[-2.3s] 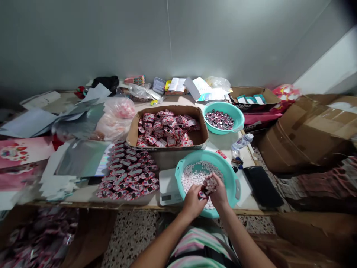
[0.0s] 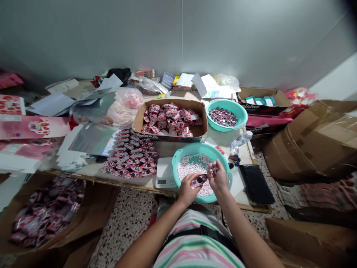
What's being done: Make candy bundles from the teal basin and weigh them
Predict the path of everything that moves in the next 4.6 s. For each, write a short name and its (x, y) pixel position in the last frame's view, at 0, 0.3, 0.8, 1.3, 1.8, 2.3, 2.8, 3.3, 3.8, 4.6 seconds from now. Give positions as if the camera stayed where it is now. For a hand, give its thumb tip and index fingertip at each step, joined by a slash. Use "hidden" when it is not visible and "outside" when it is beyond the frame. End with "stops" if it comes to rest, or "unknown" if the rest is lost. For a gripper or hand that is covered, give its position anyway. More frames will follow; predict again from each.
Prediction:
small pink printed candy container: (200, 180) (198, 183) (196, 181) (196, 179) (184, 180) (186, 180) (196, 184) (195, 184) (188, 181) (159, 175)
left hand: (200, 186)/(201, 175) (200, 187)/(201, 177) (201, 187)/(199, 177) (199, 185)/(198, 174) (190, 184)/(186, 173) (190, 183)/(187, 174) (199, 189)/(200, 180) (200, 190)/(200, 180) (191, 186)/(189, 174) (162, 179)/(159, 172)
right hand: (216, 159)/(215, 166) (209, 162)/(206, 170) (207, 162)/(202, 171) (220, 162)/(211, 167) (191, 183)/(194, 182) (202, 165)/(203, 172) (204, 163)/(200, 170) (202, 164)/(202, 174) (220, 163)/(221, 172) (202, 187)/(203, 187)

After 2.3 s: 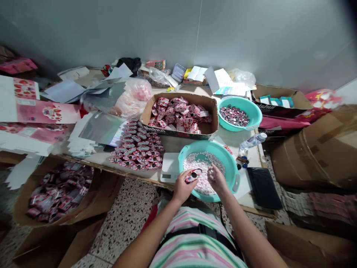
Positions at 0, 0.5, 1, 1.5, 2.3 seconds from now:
small pink printed candy container: (193, 176) (202, 182) (202, 181) (195, 178) (165, 169)
left hand: (197, 181)/(194, 171) (206, 187)/(207, 178) (207, 188)/(207, 178) (198, 183)/(196, 171) (168, 174)/(165, 166)
right hand: (211, 164)/(211, 170) (214, 162)/(209, 169) (212, 163)/(211, 172) (231, 163)/(230, 172) (207, 184)/(208, 185)

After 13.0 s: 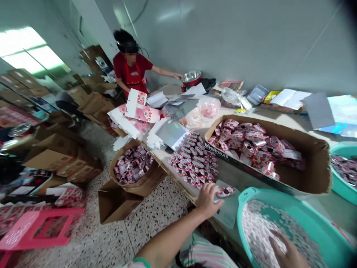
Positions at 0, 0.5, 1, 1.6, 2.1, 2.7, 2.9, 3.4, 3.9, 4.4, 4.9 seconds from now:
small pink printed candy container: (224, 193) (225, 194) (188, 185) (183, 177) (185, 172) hidden hidden hidden hidden hidden hidden
small pink printed candy container: hidden hidden hidden hidden hidden hidden hidden (240, 149) (250, 171) (264, 221) (270, 221)
left hand: (224, 204)/(220, 189) (227, 202)/(227, 192) (187, 192)/(195, 185) (183, 181)/(189, 178) (186, 182)/(191, 171) (224, 153)/(228, 143) (239, 145)/(245, 141) (243, 147)/(248, 145) (250, 176)/(248, 167) (256, 219)/(266, 216) (267, 226)/(277, 221)

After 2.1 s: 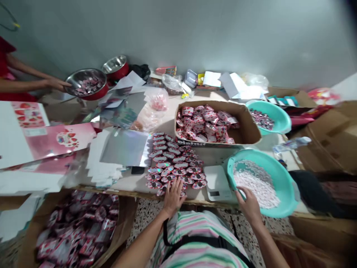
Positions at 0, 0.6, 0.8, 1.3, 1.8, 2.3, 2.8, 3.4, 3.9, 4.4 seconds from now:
small pink printed candy container: hidden hidden hidden (208, 134) (237, 151) (257, 181) (259, 178) (260, 178) (262, 179) (264, 177)
left hand: (185, 195)/(183, 181) (207, 145)/(206, 134) (210, 131)/(212, 125) (210, 130)/(212, 127) (240, 156)/(234, 149) (253, 184)/(255, 176) (260, 183)/(261, 175) (261, 184)/(262, 173) (263, 184)/(264, 175) (267, 183)/(267, 173)
right hand: (237, 191)/(236, 189) (254, 179)/(253, 177) (249, 173)/(249, 171) (239, 174)/(238, 176) (260, 171)/(259, 176) (280, 165)/(277, 167) (277, 162)/(275, 169) (281, 160)/(279, 169) (289, 160)/(286, 167) (288, 159)/(281, 167)

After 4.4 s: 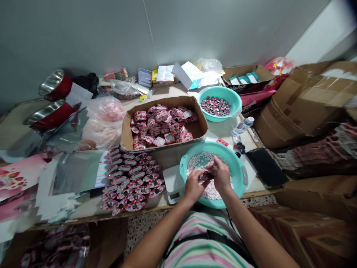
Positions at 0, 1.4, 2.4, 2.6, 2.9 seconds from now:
small pink printed candy container: (205, 176) (196, 173) (203, 176) (206, 179) (205, 179)
left hand: (208, 182)/(207, 172) (196, 178)/(195, 169) (201, 183)/(203, 171) (205, 184)/(206, 173) (207, 183)/(208, 173)

